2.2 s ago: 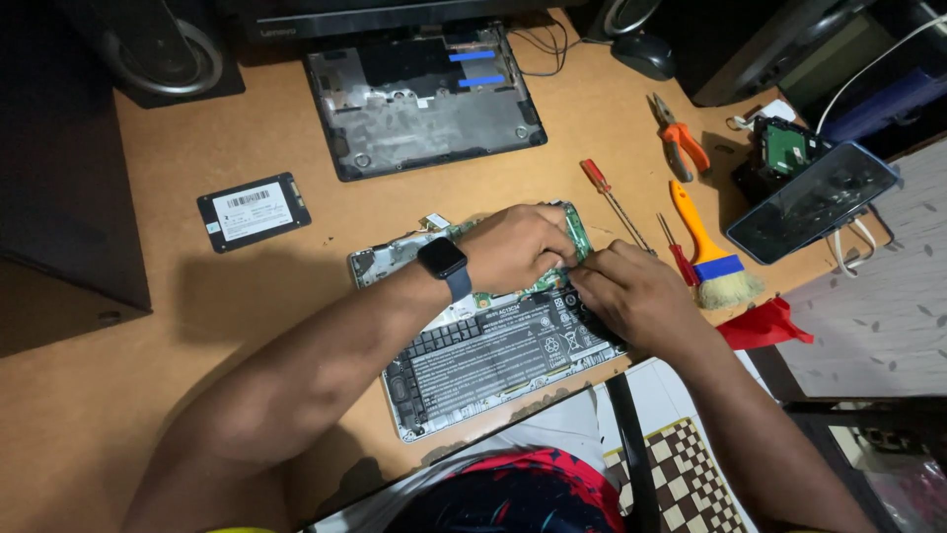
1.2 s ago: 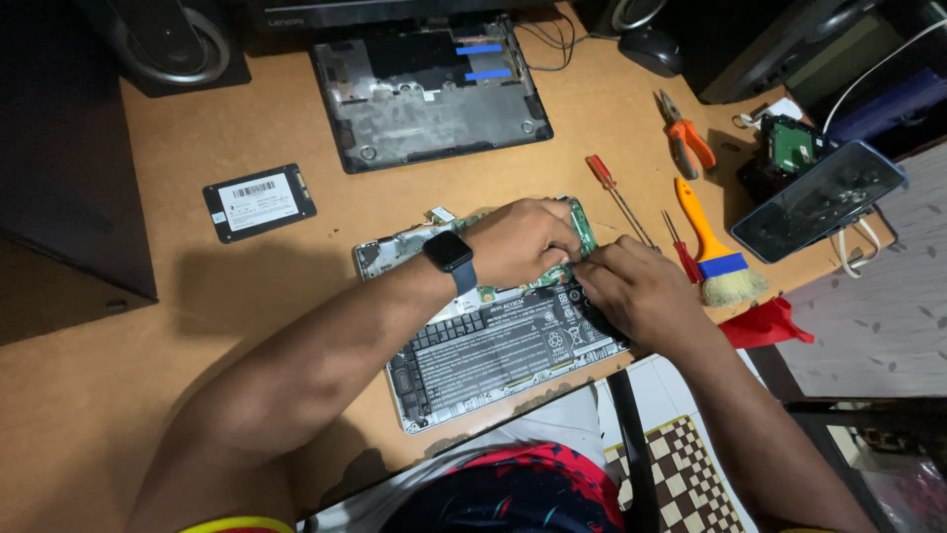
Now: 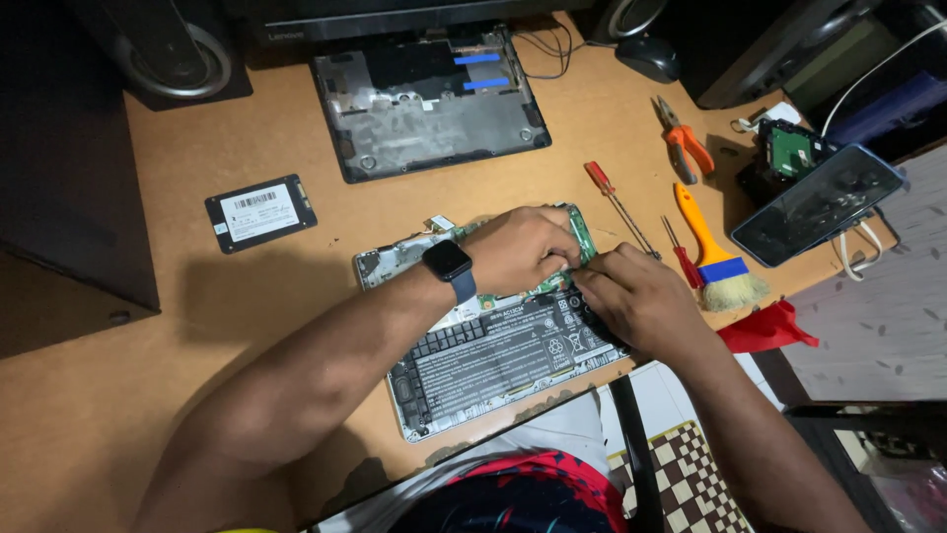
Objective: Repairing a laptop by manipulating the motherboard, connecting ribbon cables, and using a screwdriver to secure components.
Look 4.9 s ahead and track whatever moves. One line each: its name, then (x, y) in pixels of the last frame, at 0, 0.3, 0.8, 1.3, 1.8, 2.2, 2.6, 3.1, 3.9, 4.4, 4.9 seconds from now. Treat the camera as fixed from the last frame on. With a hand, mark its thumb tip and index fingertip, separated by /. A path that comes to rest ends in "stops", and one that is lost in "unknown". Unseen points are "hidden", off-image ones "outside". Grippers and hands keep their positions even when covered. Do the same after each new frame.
left hand: (568, 255)/(568, 265) (567, 258)/(567, 265) (562, 262)/(564, 264) (552, 311)/(546, 302) (558, 310)/(561, 292) (556, 310)/(561, 294) (560, 310)/(559, 294) (543, 282)/(533, 283) (524, 272)/(514, 266) (512, 271)/(504, 263) (549, 311)/(556, 284)
right hand: (577, 286)/(581, 282) (575, 284)/(583, 277) (578, 279)/(585, 274) (578, 278)/(585, 275) (576, 274)/(577, 274) (573, 276)/(578, 275) (572, 275)/(582, 271) (573, 276)/(573, 275) (574, 277)/(571, 278) (632, 280)/(629, 271) (637, 281)/(633, 278)

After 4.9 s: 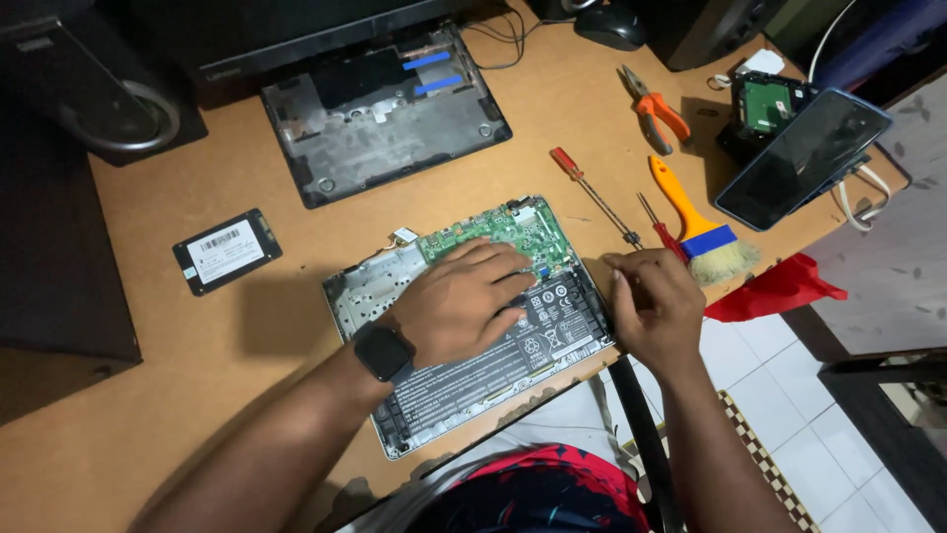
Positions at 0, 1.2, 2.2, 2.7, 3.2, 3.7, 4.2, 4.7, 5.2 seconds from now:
left hand: (520, 313)/(527, 282) (542, 335)/(535, 283) (540, 336)/(535, 283) (538, 332)/(538, 283) (537, 333)/(537, 282) (538, 333)/(537, 283) (538, 334)/(537, 284) (537, 334)/(538, 283) (526, 317)/(531, 275)
right hand: (614, 268)/(609, 265) (573, 270)/(573, 268) (570, 269)/(575, 267) (565, 267)/(573, 258) (576, 256)/(578, 254) (573, 265)/(573, 261) (574, 271)/(573, 264) (576, 262)/(574, 253) (562, 266)/(566, 263)

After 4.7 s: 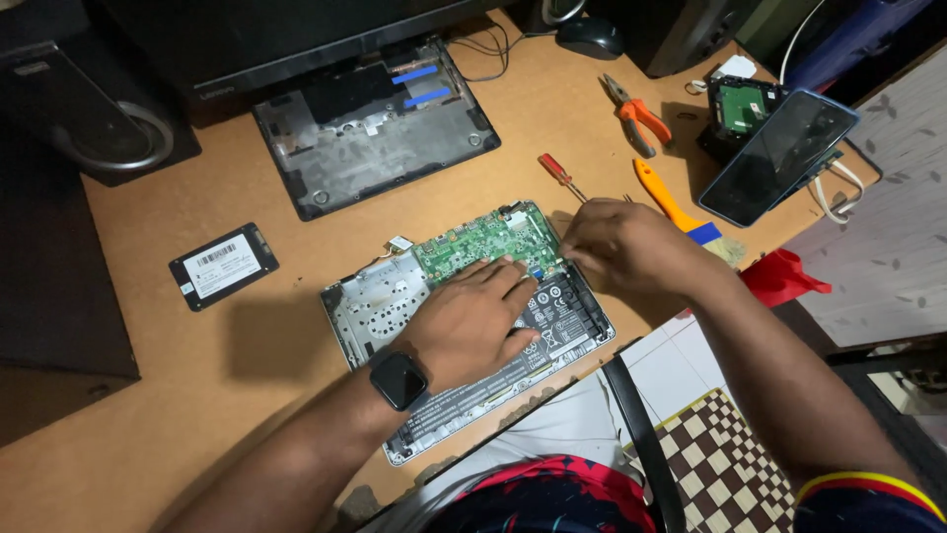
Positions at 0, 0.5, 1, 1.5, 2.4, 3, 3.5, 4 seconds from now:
left hand: (534, 334)/(532, 284) (522, 317)/(525, 277) (514, 301)/(511, 252) (463, 263)/(467, 242) (350, 269)/(347, 182) (376, 271)/(380, 242) (375, 250)/(386, 237) (376, 251)/(389, 244)
right hand: (568, 262)/(566, 253) (555, 266)/(559, 263) (552, 259)/(559, 256) (554, 254)/(562, 250) (574, 247)/(570, 244) (551, 191)/(549, 182) (515, 205)/(511, 198) (510, 216)/(504, 211)

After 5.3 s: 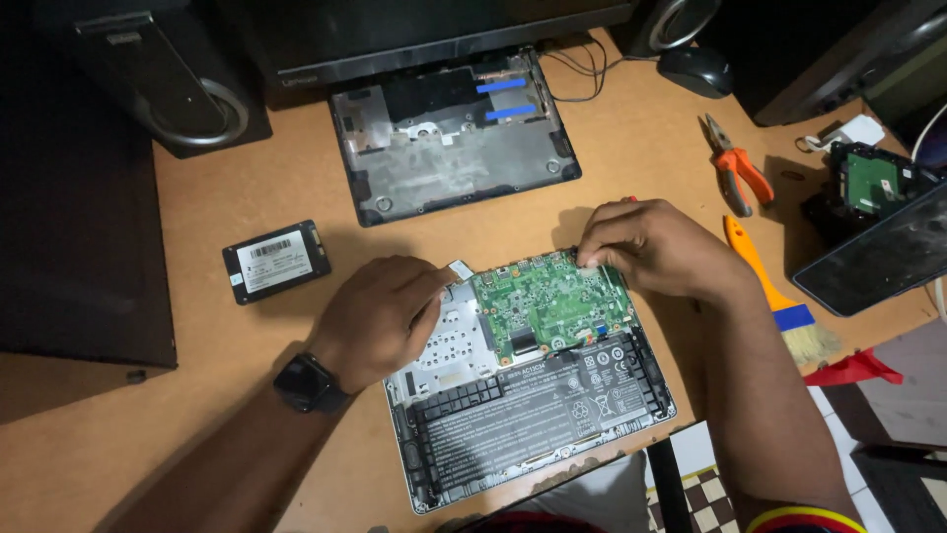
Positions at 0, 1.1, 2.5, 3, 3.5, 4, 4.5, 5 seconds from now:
left hand: (441, 293)/(454, 273) (441, 292)/(456, 276) (445, 299)/(457, 282) (445, 302)/(455, 281) (442, 305)/(447, 292) stops
right hand: (583, 262)/(583, 267) (585, 270)/(590, 272) (596, 270)/(599, 268) (594, 280)/(592, 269) (591, 266)/(595, 271) (589, 280)/(585, 276) stops

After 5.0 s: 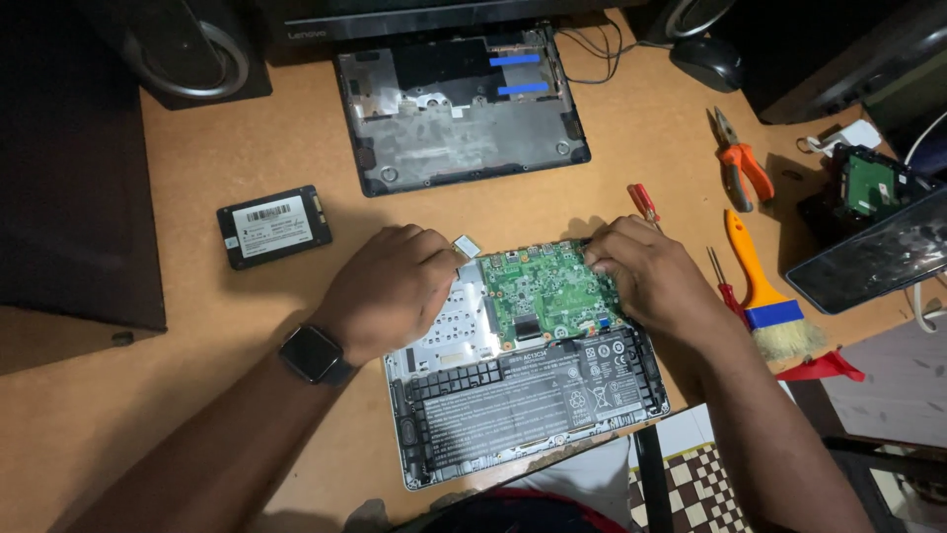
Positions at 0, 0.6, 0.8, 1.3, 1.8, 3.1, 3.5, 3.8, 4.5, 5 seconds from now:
left hand: (448, 280)/(448, 276) (444, 281)/(448, 275) (444, 281)/(449, 274) (444, 282)/(447, 276) (445, 278)/(449, 273) (449, 287)/(464, 273) (450, 291)/(465, 274) (473, 316)/(494, 300) (607, 359)/(605, 283) (606, 348)/(607, 286)
right hand: (591, 263)/(591, 267) (603, 264)/(604, 260) (600, 260)/(604, 259) (603, 263)/(600, 257) (597, 261)/(591, 261) (607, 265)/(605, 260) (613, 291)/(602, 280) (613, 307)/(600, 277) (658, 294)/(664, 240) (681, 286)/(699, 234)

